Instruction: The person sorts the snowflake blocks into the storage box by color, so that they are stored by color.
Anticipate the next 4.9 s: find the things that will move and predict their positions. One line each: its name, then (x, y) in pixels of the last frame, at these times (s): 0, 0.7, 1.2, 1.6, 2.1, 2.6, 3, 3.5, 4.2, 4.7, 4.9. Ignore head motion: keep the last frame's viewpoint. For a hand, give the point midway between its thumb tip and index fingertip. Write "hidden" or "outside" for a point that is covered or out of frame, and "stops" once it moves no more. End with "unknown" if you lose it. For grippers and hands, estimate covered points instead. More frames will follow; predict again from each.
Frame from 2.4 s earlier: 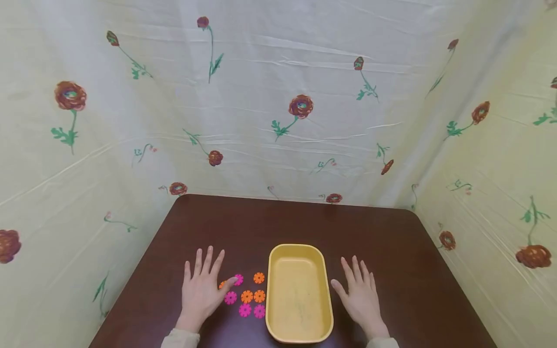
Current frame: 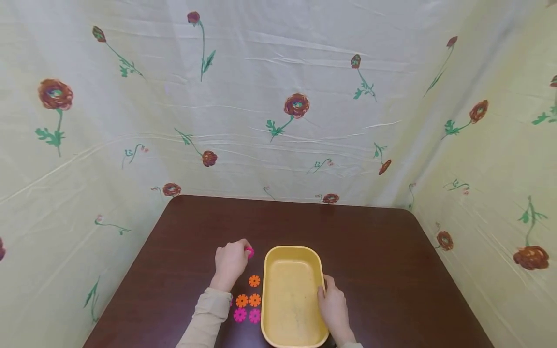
pink snowflake block: (250, 253) (301, 258) (310, 266) (310, 267) (310, 266) (306, 269) stops
left hand: (242, 251) (292, 257) (298, 266) (299, 268) (298, 265) (297, 265) (295, 247) (261, 238) (235, 278) (222, 298) (220, 302)

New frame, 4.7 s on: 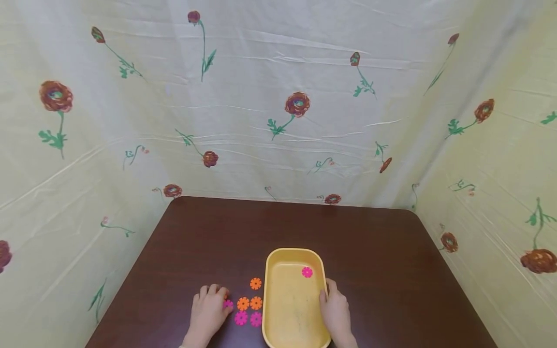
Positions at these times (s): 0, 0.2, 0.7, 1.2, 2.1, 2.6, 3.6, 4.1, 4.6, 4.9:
pink snowflake block: (228, 305) (228, 305) (228, 304) (230, 304) (239, 290) (268, 277) (311, 286) (310, 295) stops
left hand: (224, 301) (222, 305) (221, 305) (224, 304) (231, 286) (259, 271) (296, 280) (298, 287) stops

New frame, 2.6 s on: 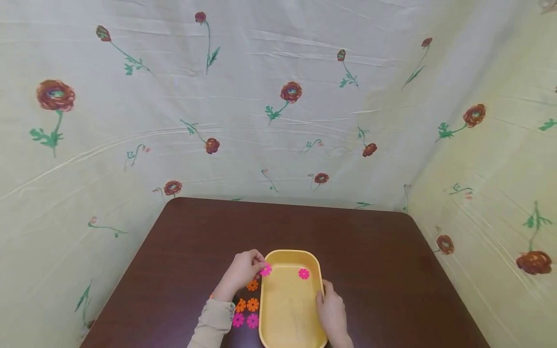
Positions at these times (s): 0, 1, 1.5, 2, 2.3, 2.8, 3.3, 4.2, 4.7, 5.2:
pink snowflake block: (265, 270) (306, 278) (304, 287) stops
left hand: (257, 264) (292, 273) (294, 279) (293, 279) (294, 279) (294, 263) (255, 260) (243, 298) (245, 316) (245, 321)

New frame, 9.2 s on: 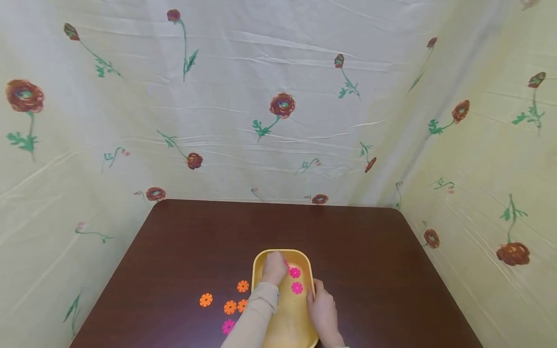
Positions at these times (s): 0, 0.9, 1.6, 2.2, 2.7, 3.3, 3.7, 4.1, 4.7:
left hand: (276, 266) (275, 270) (273, 266) (271, 246) (245, 251) (229, 274) (230, 293) (229, 311) (227, 320)

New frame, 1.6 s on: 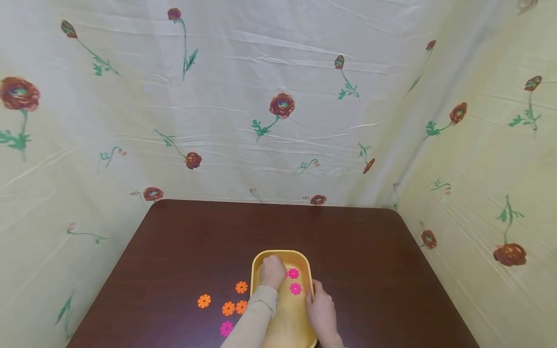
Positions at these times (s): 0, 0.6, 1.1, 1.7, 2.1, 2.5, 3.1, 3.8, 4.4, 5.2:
pink snowflake block: (226, 329) (226, 329) (226, 329) (226, 329) (226, 329) (226, 329) (226, 329) (231, 328) (229, 329) (251, 285)
left hand: (272, 267) (270, 247) (244, 251) (228, 275) (228, 294) (228, 312) (225, 321) (224, 329) (224, 330) (245, 280)

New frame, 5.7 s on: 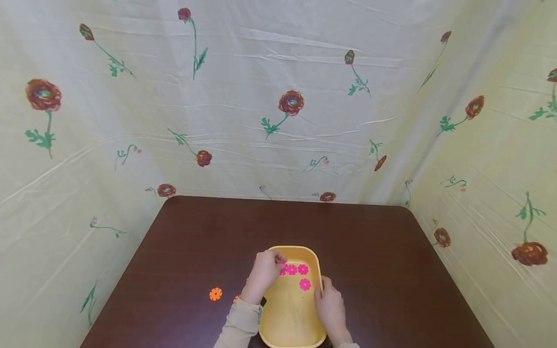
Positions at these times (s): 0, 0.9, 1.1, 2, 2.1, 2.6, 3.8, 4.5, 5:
pink snowflake block: (282, 269) (291, 266) (292, 267) (294, 282) (295, 282) hidden hidden (292, 284) (292, 284)
left hand: (276, 263) (284, 267) (283, 269) (285, 277) (285, 278) (285, 279) (286, 269) (258, 249) (244, 263)

